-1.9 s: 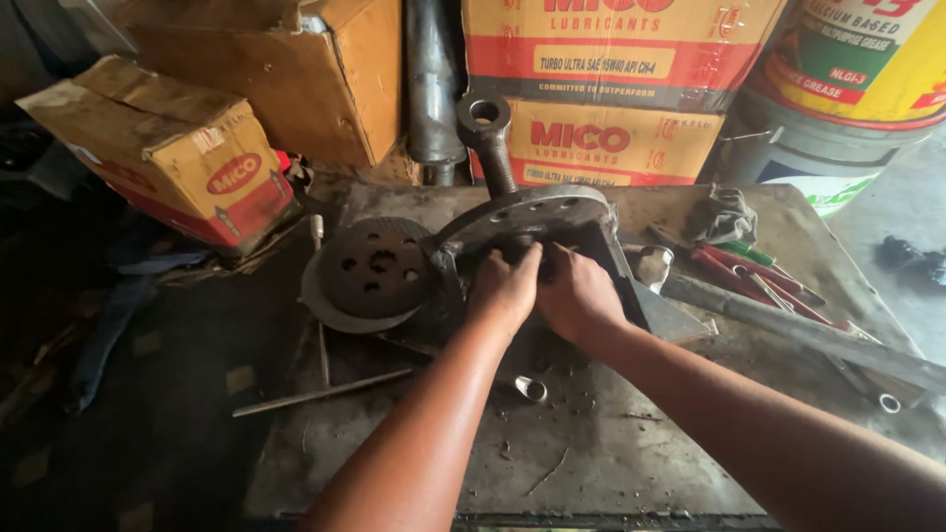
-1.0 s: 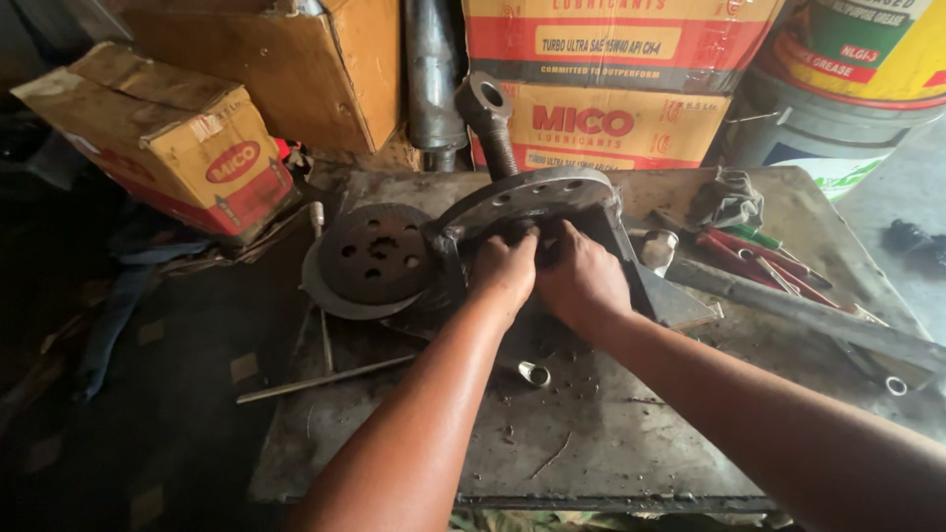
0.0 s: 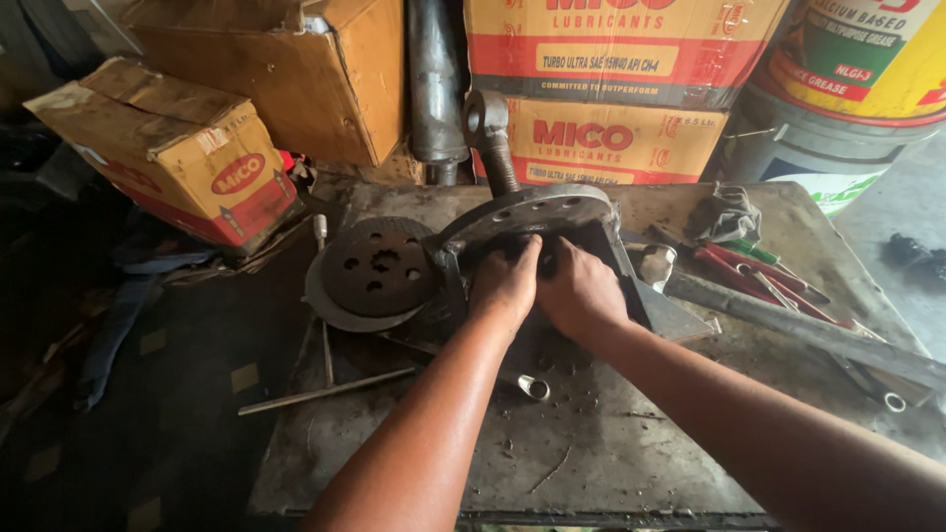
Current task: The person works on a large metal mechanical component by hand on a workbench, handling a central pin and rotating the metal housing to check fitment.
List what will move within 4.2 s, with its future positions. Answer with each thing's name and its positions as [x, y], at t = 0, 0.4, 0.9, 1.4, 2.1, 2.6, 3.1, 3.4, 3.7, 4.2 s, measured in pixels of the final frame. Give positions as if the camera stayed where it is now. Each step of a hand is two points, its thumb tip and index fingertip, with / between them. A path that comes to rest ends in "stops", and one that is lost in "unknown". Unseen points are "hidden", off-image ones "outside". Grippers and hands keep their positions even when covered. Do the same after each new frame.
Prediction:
right hand: [534, 267]/[553, 262] [529, 263]/[529, 270] [529, 261]/[523, 260] [531, 265]/[524, 267] [533, 269]/[545, 260] [529, 273]/[542, 259] [529, 266]/[528, 264] [531, 273]/[546, 255] [528, 267]/[539, 257] [535, 259]/[528, 262]

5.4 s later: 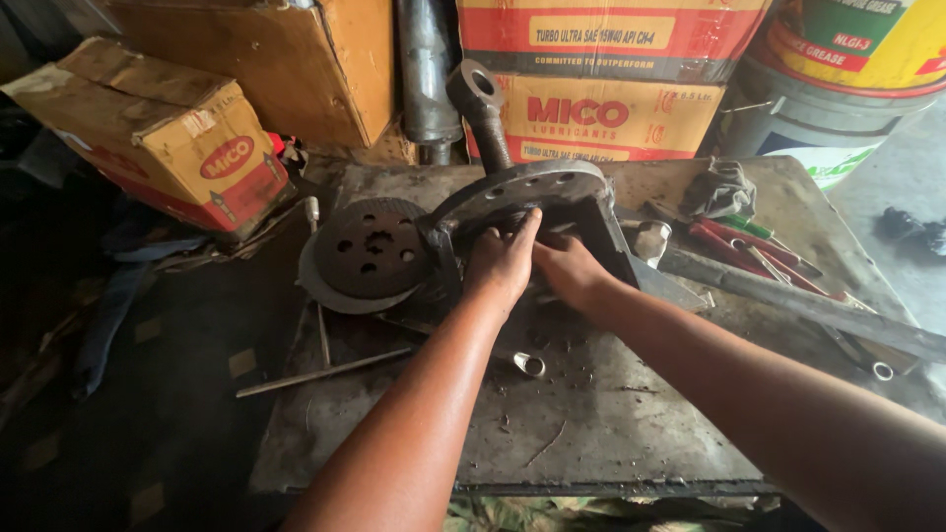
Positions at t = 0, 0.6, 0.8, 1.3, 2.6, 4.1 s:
right hand: [520, 244]/[520, 255] [525, 244]/[532, 242] [530, 244]/[549, 216] [526, 255]/[551, 223] [533, 255]/[543, 228] [521, 250]/[527, 245]

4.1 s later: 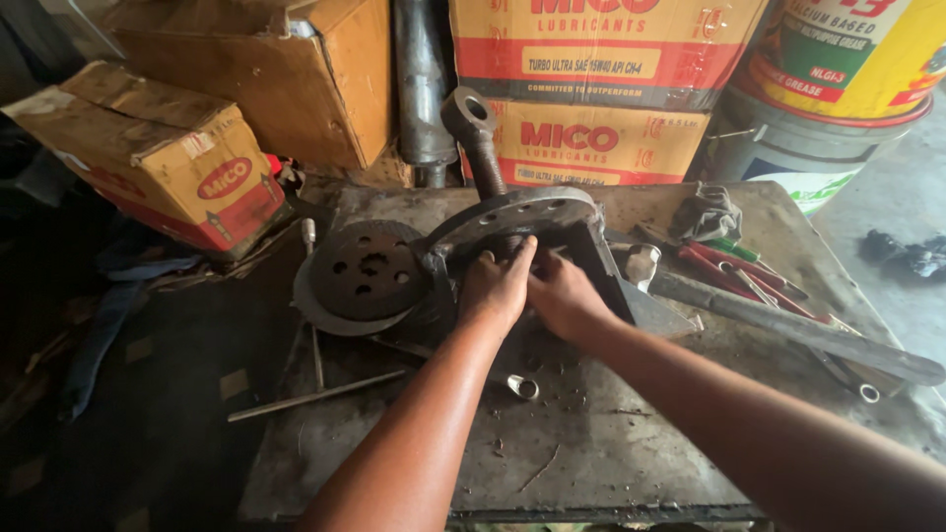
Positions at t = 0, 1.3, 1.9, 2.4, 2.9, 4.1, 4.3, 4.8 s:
left hand: [533, 239]/[500, 259] [533, 237]/[505, 263] [529, 235]/[514, 262] [527, 237]/[514, 261] [529, 236]/[494, 255] [525, 240]/[505, 254] [522, 242]/[506, 263] [502, 241]/[507, 261]
right hand: [514, 273]/[520, 267] [521, 265]/[536, 260] [515, 271]/[538, 259] [519, 259]/[533, 266] [524, 256]/[511, 270] [525, 263]/[525, 253] [526, 264]/[531, 240] [522, 249]/[514, 268]

